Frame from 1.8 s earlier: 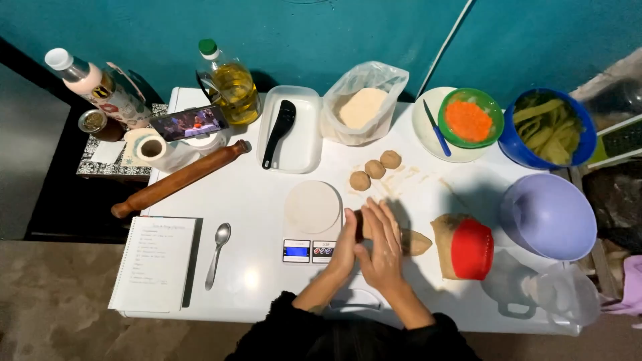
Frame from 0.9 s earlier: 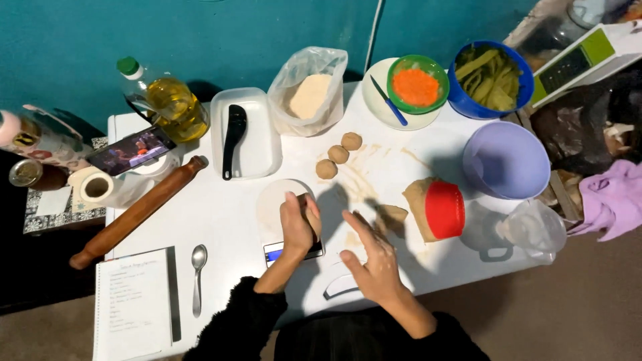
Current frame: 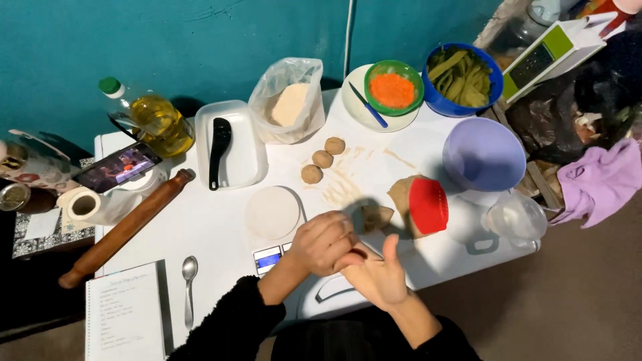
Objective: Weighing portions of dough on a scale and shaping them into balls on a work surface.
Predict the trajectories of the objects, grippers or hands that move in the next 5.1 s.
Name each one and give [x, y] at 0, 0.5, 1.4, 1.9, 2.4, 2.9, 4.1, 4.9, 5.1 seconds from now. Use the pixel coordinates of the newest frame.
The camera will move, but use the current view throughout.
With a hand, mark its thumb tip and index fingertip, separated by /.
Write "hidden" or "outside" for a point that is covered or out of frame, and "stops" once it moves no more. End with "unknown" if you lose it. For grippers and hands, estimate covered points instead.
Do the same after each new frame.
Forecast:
red plastic dough scraper: [428, 206] [428, 206] [428, 206] [428, 206] [428, 206] [416, 204] [364, 200] [363, 211] [355, 207]
dough ball: hidden hidden [352, 216] [331, 206] [323, 191] stops
dough portion: [376, 217] [376, 217] [376, 217] [376, 217] [376, 217] [374, 213] hidden [343, 224] [338, 226]
left hand: [367, 262]/[352, 235] [320, 215]/[376, 204] [321, 206]/[355, 188] [299, 210]/[304, 205] [294, 227]/[304, 223] [377, 241]/[365, 203] [367, 236]/[361, 210] [357, 226]/[341, 214] [353, 228]/[330, 218]
right hand: [394, 240]/[331, 250] [352, 216]/[360, 210] [357, 219]/[351, 191] [324, 216]/[325, 193] [350, 189]/[354, 173] [409, 212]/[433, 190] [362, 208]/[367, 201] [365, 208]/[370, 194] [359, 214]/[361, 203]

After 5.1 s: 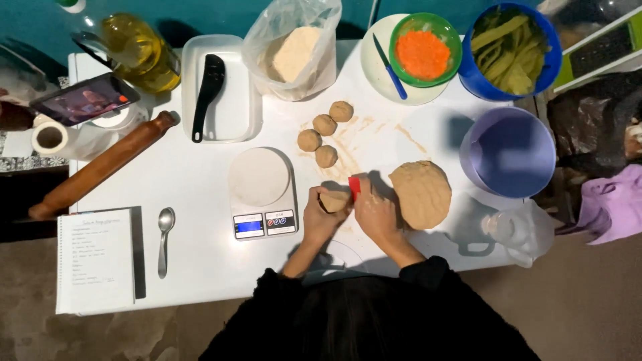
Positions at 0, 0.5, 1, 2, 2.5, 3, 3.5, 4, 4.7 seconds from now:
red plastic dough scraper: [355, 187] [415, 211] [421, 200] [409, 213] [409, 213] [421, 206] [346, 208] [340, 192] [395, 203]
dough portion: [334, 201] [268, 173] [266, 177] [266, 177] [266, 177] [297, 178] [338, 213] [339, 212] [256, 168]
left hand: [350, 208]/[327, 192] [280, 178]/[254, 161] [348, 249]/[343, 247] [312, 270]/[307, 267] [256, 233]/[255, 210] [292, 193]/[284, 166] [340, 220]/[334, 202] [340, 221]/[336, 204] [274, 185]/[239, 160]
right hand: [358, 193]/[363, 181] [424, 195]/[429, 185] [425, 180]/[438, 167] [308, 203]/[310, 196] [309, 212]/[312, 201] [418, 213]/[456, 205] [351, 215]/[361, 209] [342, 201]/[350, 197] [405, 197]/[419, 182]

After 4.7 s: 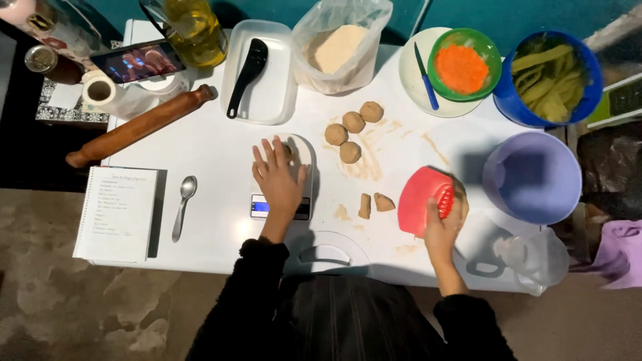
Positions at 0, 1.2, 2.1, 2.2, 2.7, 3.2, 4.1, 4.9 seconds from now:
red plastic dough scraper: [424, 200] [397, 200] [372, 200] [381, 206] [421, 215] [451, 208] [448, 210] [446, 207]
left hand: [304, 168]/[277, 137] [327, 225]/[337, 213] [359, 204]/[357, 198] [345, 194]/[344, 191] [288, 166]/[280, 150] [352, 274]/[346, 268] [345, 260]/[340, 254] [277, 162]/[272, 150]
right hand: [431, 198]/[448, 186] [406, 201]/[431, 182] [373, 200]/[385, 193] [386, 201]/[397, 196] [426, 212]/[449, 198] [458, 212]/[481, 211] [450, 213]/[466, 210] [279, 161]/[273, 143]

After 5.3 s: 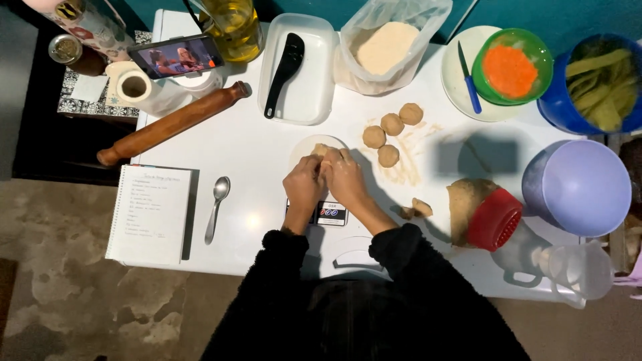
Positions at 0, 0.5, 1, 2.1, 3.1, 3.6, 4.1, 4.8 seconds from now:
dough portion: [321, 152] [321, 154] [321, 154] [326, 146] [458, 214] [439, 196] [463, 196] [427, 204]
left hand: [323, 165]/[321, 159] [327, 180]/[311, 150] [395, 266]/[397, 261] [331, 145]/[316, 126] [457, 221]/[452, 183] [393, 170]/[421, 176] [482, 237]/[466, 188] [392, 169]/[429, 164]
right hand: [328, 165]/[327, 154] [409, 200]/[409, 194] [405, 205]/[412, 207] [405, 201]/[412, 189] [498, 179]/[418, 180] [443, 226]/[463, 179] [500, 158]/[464, 175] [434, 220]/[445, 173]

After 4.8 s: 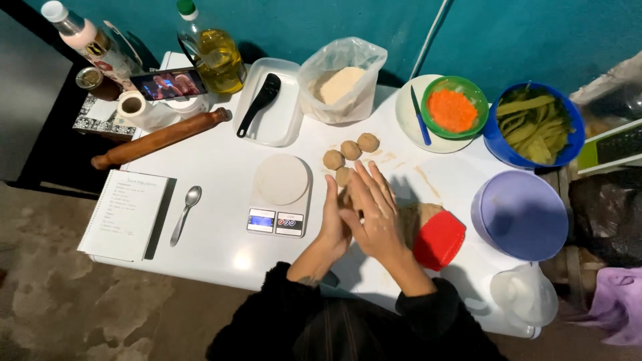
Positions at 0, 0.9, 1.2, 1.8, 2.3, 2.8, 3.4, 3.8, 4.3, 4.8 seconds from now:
dough portion: [348, 204] hidden hidden hidden [344, 229] [374, 222] [353, 220] [340, 219] [359, 185] [357, 175]
left hand: [326, 176]/[364, 179] [371, 220]/[354, 214] [326, 194]/[374, 195] [380, 243]/[376, 200] [314, 188]/[363, 194] [346, 214]/[345, 170] [327, 188]/[371, 183] [314, 195]/[349, 188] [306, 215]/[328, 216] [331, 230]/[330, 217]
right hand: [341, 208]/[354, 171] [408, 218]/[350, 218] [339, 219]/[353, 187] [417, 190]/[341, 183] [328, 240]/[343, 195] [385, 223]/[371, 204] [344, 218]/[348, 207] [332, 229]/[342, 189] [352, 197]/[354, 173] [369, 214]/[375, 193]

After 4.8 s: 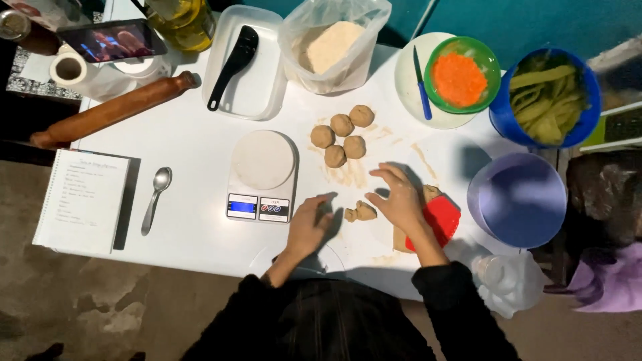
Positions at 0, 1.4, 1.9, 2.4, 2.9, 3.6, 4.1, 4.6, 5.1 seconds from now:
red plastic dough scraper: [439, 220] [439, 220] [436, 221] [431, 226] [410, 225] [424, 209] [417, 175] [419, 212] [416, 228]
left hand: [328, 211]/[326, 196] [380, 241]/[380, 209] [258, 151]/[254, 153] [275, 162]/[274, 141] [351, 224]/[358, 217] [366, 243]/[372, 236] [372, 245]/[378, 241] [364, 234]/[368, 231] [392, 215]/[386, 215]
right hand: [370, 193]/[376, 170] [436, 216]/[351, 206] [438, 225]/[461, 217] [429, 233]/[450, 223] [408, 237]/[430, 225] [421, 211]/[441, 201] [412, 187]/[423, 183] [415, 224]/[428, 217] [412, 240]/[427, 231]

